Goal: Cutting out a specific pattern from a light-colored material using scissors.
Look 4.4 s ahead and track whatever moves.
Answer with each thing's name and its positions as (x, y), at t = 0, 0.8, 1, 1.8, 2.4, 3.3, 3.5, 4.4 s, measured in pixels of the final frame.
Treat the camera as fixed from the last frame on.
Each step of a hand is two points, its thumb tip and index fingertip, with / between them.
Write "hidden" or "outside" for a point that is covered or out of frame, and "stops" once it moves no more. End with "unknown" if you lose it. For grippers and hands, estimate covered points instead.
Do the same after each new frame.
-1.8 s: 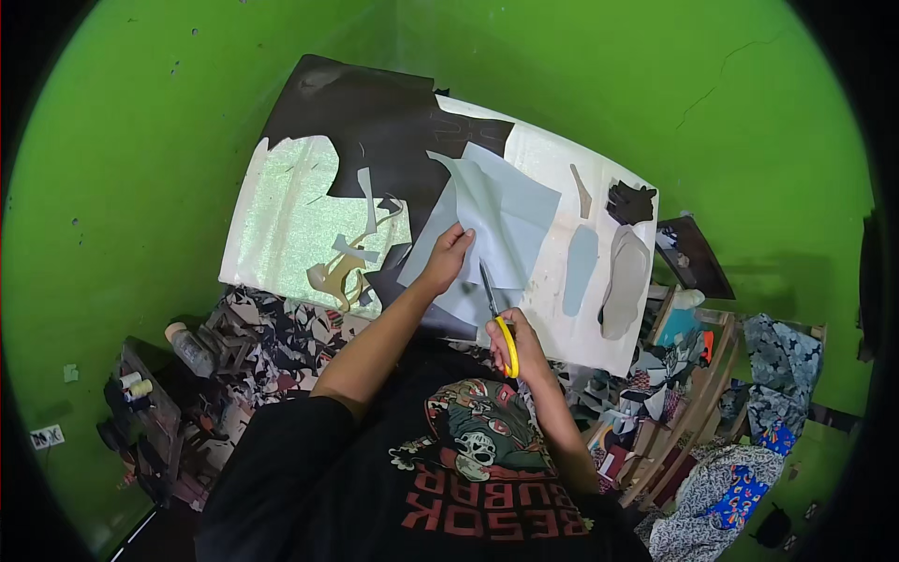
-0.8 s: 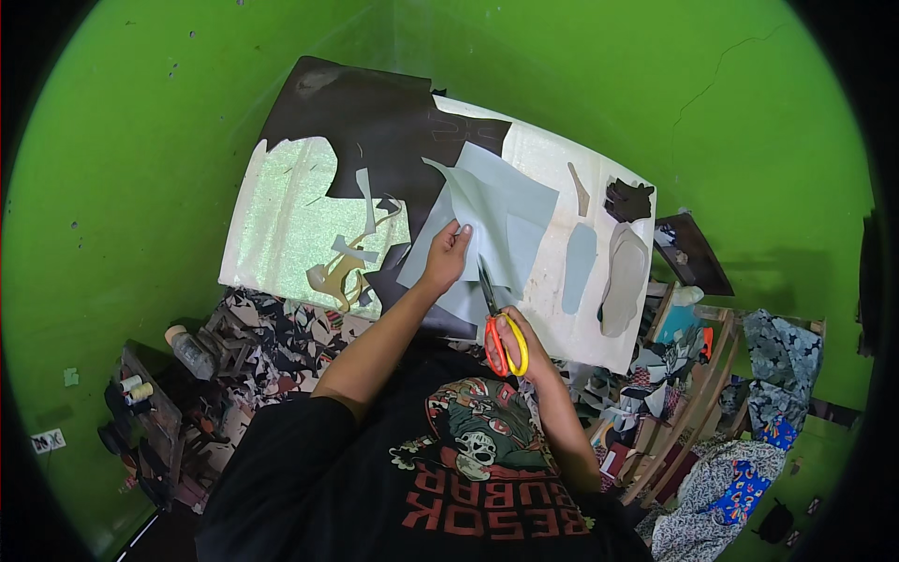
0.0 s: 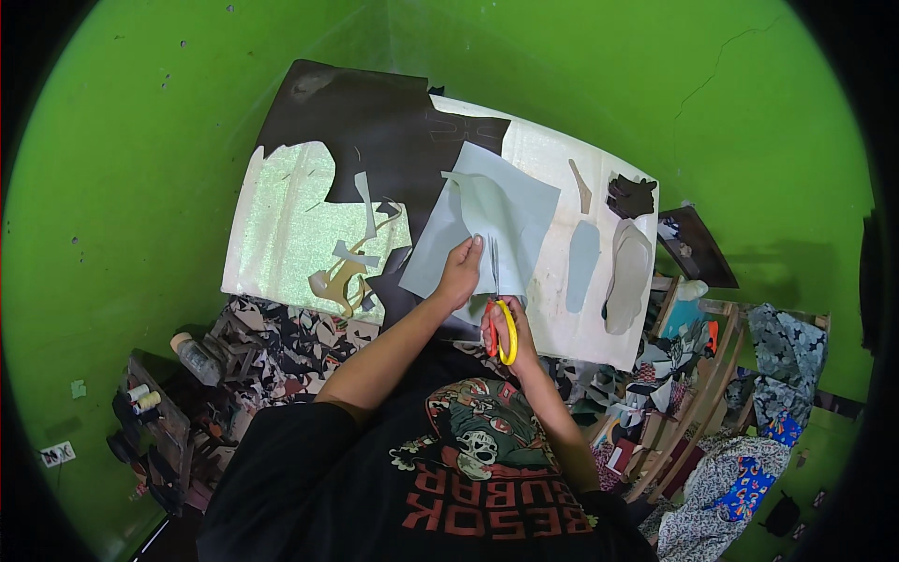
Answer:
yellow and orange scissors: (499, 299) (498, 299) (503, 300) (504, 298) (502, 299) (498, 316) (498, 317) (506, 319)
left hand: (481, 239)/(496, 241) (478, 232)/(498, 236) (484, 233)/(503, 241) (489, 233)/(506, 242) (491, 238)/(507, 242) (469, 208)/(497, 213) (469, 208)/(499, 214) (485, 209)/(513, 216)
right hand: (492, 305)/(490, 306) (493, 303)/(490, 299) (505, 301)/(492, 301) (506, 304)/(497, 306) (508, 304)/(496, 306) (485, 338)/(495, 316) (487, 340)/(495, 318) (502, 330)/(493, 316)

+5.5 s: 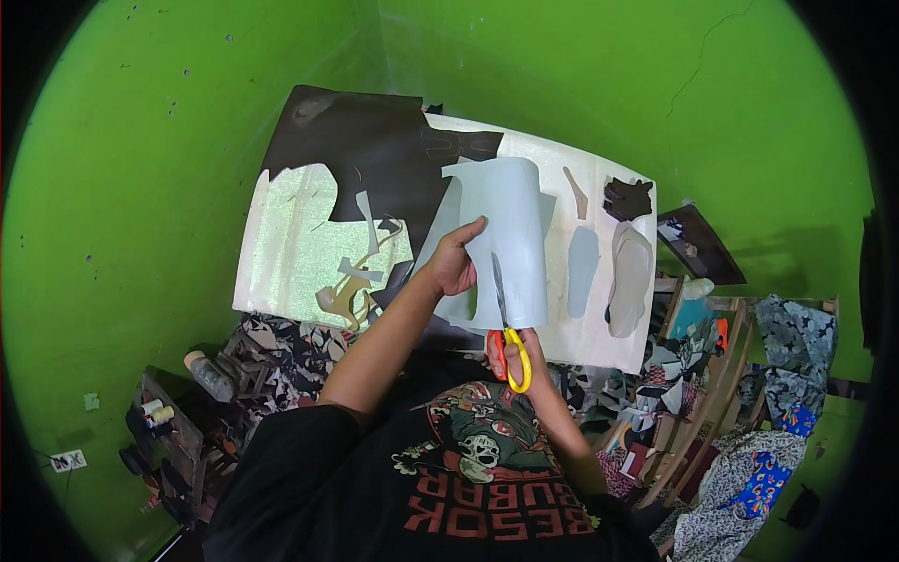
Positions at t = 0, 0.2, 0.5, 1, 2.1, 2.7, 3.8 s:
right hand: (497, 345)/(495, 320) (496, 344)/(494, 322) (504, 338)/(490, 327) (493, 344)/(491, 329) (489, 347)/(488, 339) (490, 354)/(486, 347) (488, 354)/(480, 352)

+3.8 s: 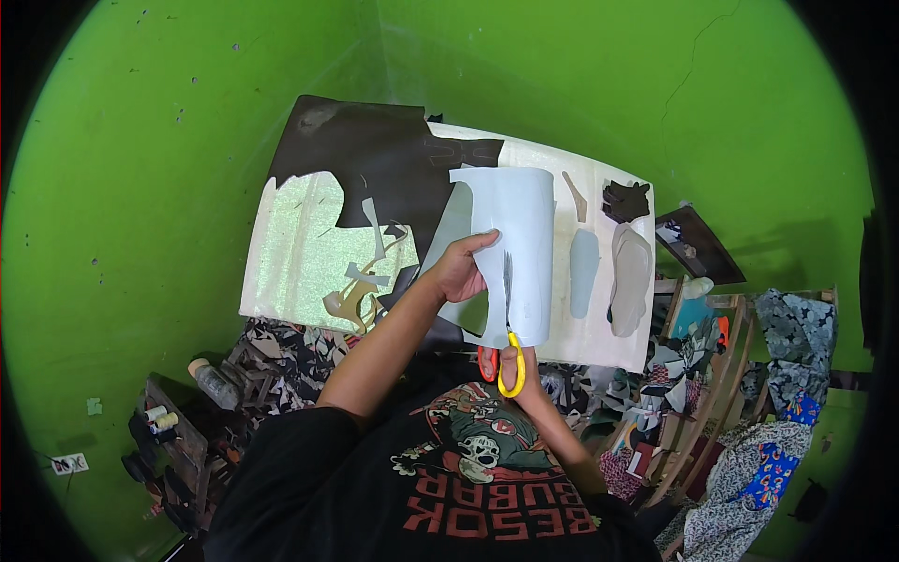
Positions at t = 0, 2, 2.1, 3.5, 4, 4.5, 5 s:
yellow and orange scissors: (508, 333) (504, 353) (506, 354) (565, 350) (564, 348) (561, 348) (566, 356)
pale blue sheet with cut edges: (517, 253) (484, 218) (480, 217) (530, 267) (531, 269) (525, 274) (526, 281)
left hand: (495, 231)/(521, 239) (457, 201)/(481, 208) (453, 199)/(477, 205) (516, 224)/(536, 251) (521, 230)/(537, 258) (513, 232)/(535, 259) (515, 239)/(536, 275)
right hand: (495, 353)/(487, 351) (518, 374)/(498, 351) (514, 380)/(501, 357) (566, 381)/(568, 351) (564, 381)/(567, 347) (561, 385)/(564, 347) (566, 392)/(571, 354)

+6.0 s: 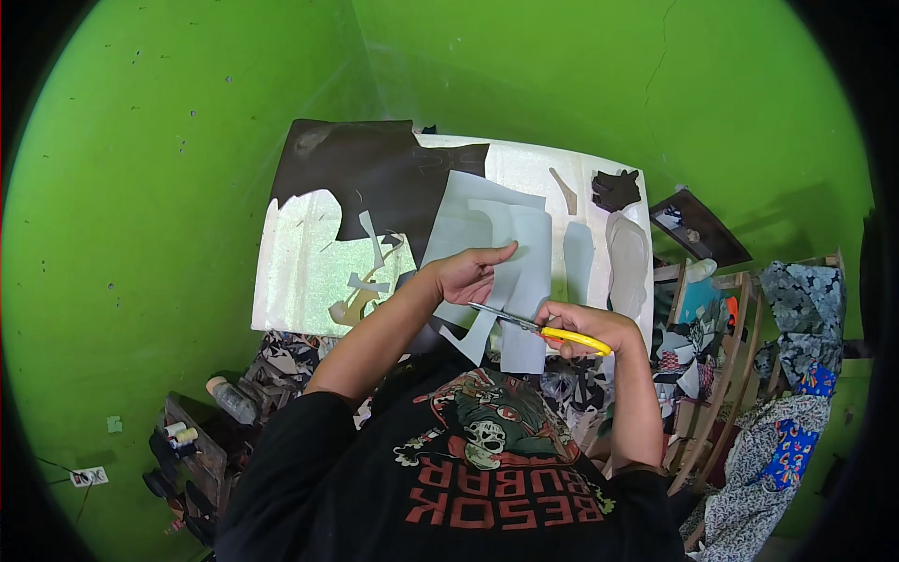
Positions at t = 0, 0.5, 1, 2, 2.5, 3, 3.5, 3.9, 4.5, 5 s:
yellow and orange scissors: (541, 330) (530, 314) (519, 303) (542, 288) (542, 298) (550, 305) (551, 310) (527, 301) (521, 295) (517, 302)
pale blue sheet with cut edges: (520, 281) (523, 263) (517, 258) (513, 216) (526, 223) (549, 240) (527, 266) (546, 252) (559, 236) (512, 241)
left hand: (512, 243)/(536, 271) (527, 238)/(543, 264) (518, 248)/(524, 233) (503, 201)/(510, 183) (515, 190)/(535, 206) (548, 210)/(556, 229) (522, 253)/(523, 214) (486, 231)/(519, 250) (487, 227)/(520, 223) (467, 205)/(492, 194)
right hand: (552, 345)/(541, 332) (542, 340)/(530, 319) (529, 337)/(520, 302) (544, 323)/(542, 293) (543, 332)/(545, 298) (557, 345)/(554, 302) (554, 314)/(543, 307) (527, 338)/(523, 303) (504, 321)/(525, 297) (515, 313)/(515, 310)

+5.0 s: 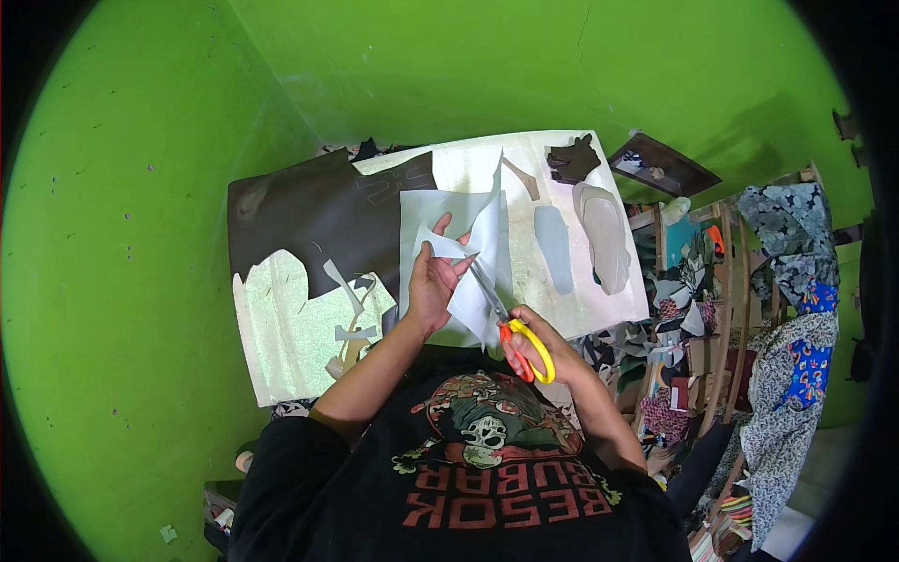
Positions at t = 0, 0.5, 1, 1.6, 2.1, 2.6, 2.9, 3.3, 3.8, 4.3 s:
yellow and orange scissors: (507, 323) (508, 309) (501, 309) (504, 311) (495, 320) (463, 320) (465, 318) (449, 338) (490, 333) (517, 331)
pale blue sheet with cut edges: (485, 260) (511, 254) (512, 265) (516, 276) (521, 277) (491, 290) (481, 274) (472, 293) (469, 236) (487, 215)
left hand: (428, 239)/(450, 216) (450, 253)/(466, 230) (456, 265)/(473, 243) (466, 280)/(495, 279) (463, 281)/(491, 274) (452, 288)/(481, 293) (411, 286)/(445, 285) (424, 279)/(461, 292) (430, 225)/(456, 230) (447, 220)/(483, 215)
right hand: (508, 338)/(506, 329) (505, 320)/(504, 314) (504, 319)/(497, 315) (508, 313)/(500, 319) (481, 344)/(494, 316) (457, 346)/(465, 304) (454, 344)/(469, 310) (450, 367)/(451, 326) (486, 365)/(482, 333) (520, 347)/(503, 337)

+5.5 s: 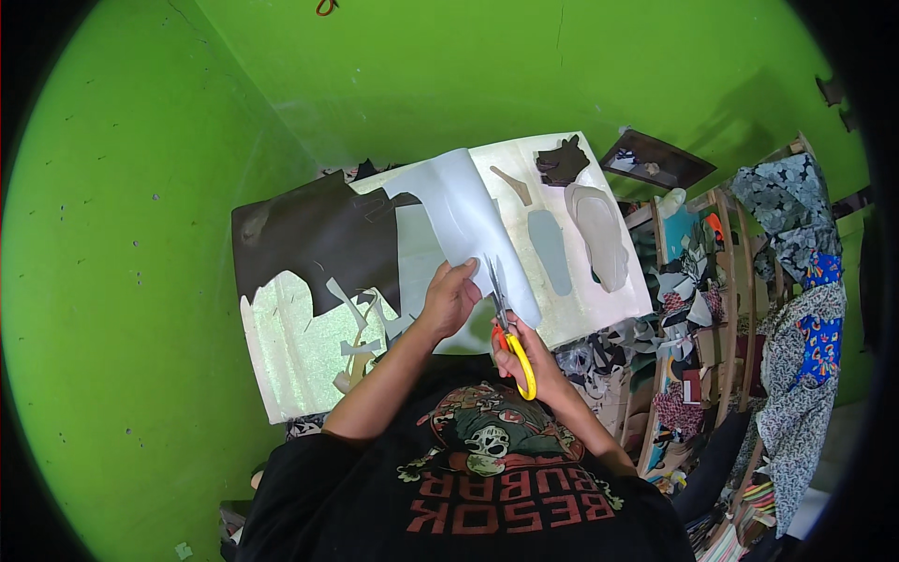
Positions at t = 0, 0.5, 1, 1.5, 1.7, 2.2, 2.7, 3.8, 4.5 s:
pale blue sheet with cut edges: (475, 236) (489, 248) (473, 252) (470, 255) (469, 246) (482, 254) (483, 256) (432, 216) (447, 232)
left hand: (469, 262)/(483, 250) (497, 274)/(484, 240) (489, 294)/(488, 257) (446, 243)/(463, 240) (431, 245)/(455, 239) (440, 255)/(470, 249) (468, 248)/(477, 241) (420, 215)/(435, 233) (420, 214)/(447, 212)
right hand: (493, 354)/(497, 327) (494, 351)/(504, 321) (506, 347)/(503, 323) (506, 368)/(510, 325) (502, 372)/(508, 326) (536, 364)/(503, 345) (524, 353)/(502, 335) (516, 364)/(507, 346) (535, 353)/(515, 345)

